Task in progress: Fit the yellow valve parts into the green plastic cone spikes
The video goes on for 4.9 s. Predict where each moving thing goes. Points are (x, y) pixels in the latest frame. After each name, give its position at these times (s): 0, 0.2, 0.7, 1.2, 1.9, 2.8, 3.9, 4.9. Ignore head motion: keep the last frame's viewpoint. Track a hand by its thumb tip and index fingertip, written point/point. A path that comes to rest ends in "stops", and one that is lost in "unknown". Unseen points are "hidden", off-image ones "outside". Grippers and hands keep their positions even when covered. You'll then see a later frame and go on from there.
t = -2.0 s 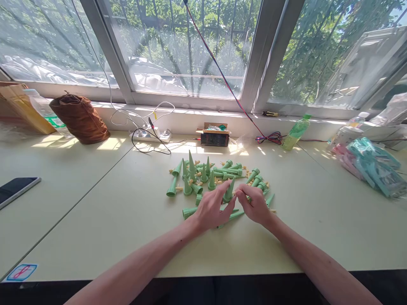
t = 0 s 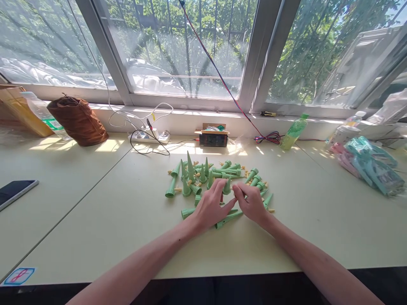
green plastic cone spike: (228, 186) (227, 186) (226, 185) (222, 180) (224, 184) (224, 189) (233, 192) (233, 187)
small yellow valve: (233, 189) (233, 189) (233, 189) (229, 185) (231, 190) (231, 185) (236, 184) (239, 181)
left hand: (233, 198)/(230, 186) (234, 197)/(229, 186) (233, 195)/(227, 183) (231, 190)/(225, 179) (231, 191)/(227, 182) (235, 201)/(235, 186) (230, 189)/(228, 179) (228, 193)/(234, 188)
right hand: (234, 186)/(241, 199) (234, 186)/(241, 199) (236, 184)/(239, 197) (235, 187)/(230, 185) (232, 189)/(231, 193) (233, 185)/(236, 192) (238, 183)/(237, 189) (236, 182)/(239, 193)

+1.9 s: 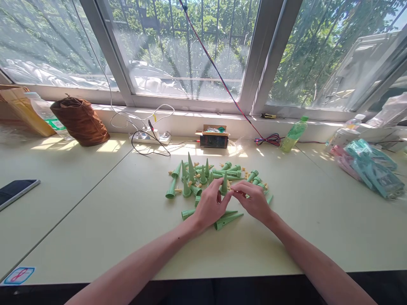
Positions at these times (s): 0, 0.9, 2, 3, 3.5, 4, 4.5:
green plastic cone spike: (225, 186) (225, 190) (234, 193) (233, 188) (235, 183) (232, 192) (231, 189)
small yellow valve: (231, 191) (231, 186) (236, 185) (239, 182) (240, 181) (235, 186) (237, 189)
left hand: (231, 192)/(227, 184) (235, 202)/(235, 187) (230, 190)/(228, 180) (229, 194)/(234, 190) (227, 192)/(228, 186) (225, 191)/(228, 186) (232, 196)/(231, 186)
right hand: (233, 190)/(231, 194) (233, 186)/(236, 194) (238, 184)/(237, 190) (237, 183)/(239, 194) (241, 181)/(241, 189) (239, 186)/(237, 194) (238, 185)/(238, 193)

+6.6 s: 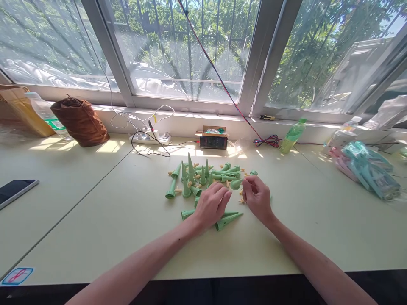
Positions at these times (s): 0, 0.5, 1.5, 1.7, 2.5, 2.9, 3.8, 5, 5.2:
green plastic cone spike: (236, 184) (232, 191) (235, 196) (236, 197) (232, 190) (235, 195) (232, 188) (231, 191) (231, 194)
left hand: (229, 193)/(228, 199) (228, 191)/(224, 206) (236, 198)/(230, 199) (236, 198)/(229, 198) (233, 197)/(233, 192) (227, 195)/(233, 192) (229, 189)/(222, 202) (234, 198)/(234, 195) (232, 198)/(236, 192)
right hand: (244, 181)/(244, 186) (240, 187)/(239, 192) (239, 185)/(240, 191) (239, 184)/(240, 191) (239, 185)/(240, 192) (236, 186)/(239, 193) (239, 186)/(239, 191) (235, 186)/(237, 193) (234, 186)/(236, 193)

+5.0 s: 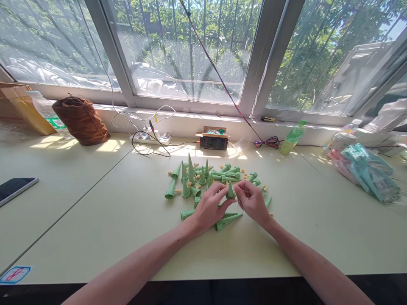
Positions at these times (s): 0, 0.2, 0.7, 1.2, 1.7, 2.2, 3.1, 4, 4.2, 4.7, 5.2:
left hand: (234, 200)/(234, 196) (232, 199)/(235, 193) (229, 194)/(232, 183) (231, 193)/(226, 204) (232, 195)/(227, 202) (235, 198)/(229, 196) (232, 197)/(234, 190) (226, 190)/(224, 204) (229, 192)/(224, 207) (232, 196)/(227, 204) (235, 200)/(232, 197)

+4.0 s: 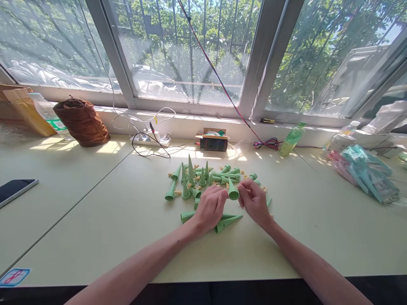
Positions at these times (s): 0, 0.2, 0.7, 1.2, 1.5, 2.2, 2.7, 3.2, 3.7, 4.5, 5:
left hand: (226, 192)/(224, 206) (229, 194)/(224, 209) (233, 197)/(227, 206) (235, 201)/(232, 199) (235, 202)/(234, 198) (230, 197)/(238, 187) (230, 194)/(235, 190) (230, 193)/(226, 202) (229, 191)/(227, 201) (228, 191)/(226, 197) (228, 198)/(227, 200)
right hand: (239, 186)/(240, 191) (236, 190)/(237, 195) (236, 189)/(237, 195) (237, 188)/(238, 194) (236, 189)/(237, 194) (236, 187)/(237, 194) (236, 185)/(237, 194) (235, 189)/(237, 195) (231, 196)/(234, 199) (231, 191)/(231, 194) (248, 175)/(246, 180)

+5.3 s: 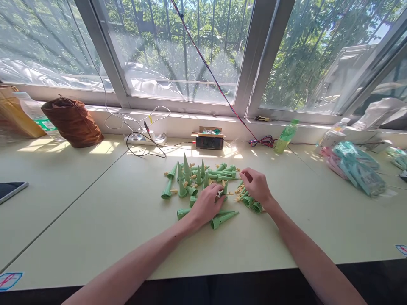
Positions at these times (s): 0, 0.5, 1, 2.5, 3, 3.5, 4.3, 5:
right hand: (241, 174)/(240, 177) (242, 177)/(240, 174) (241, 178)/(241, 175) (236, 179)/(236, 175) (235, 181)/(235, 176) (236, 181)/(235, 178) (238, 175)/(236, 176) (235, 175)/(235, 179)

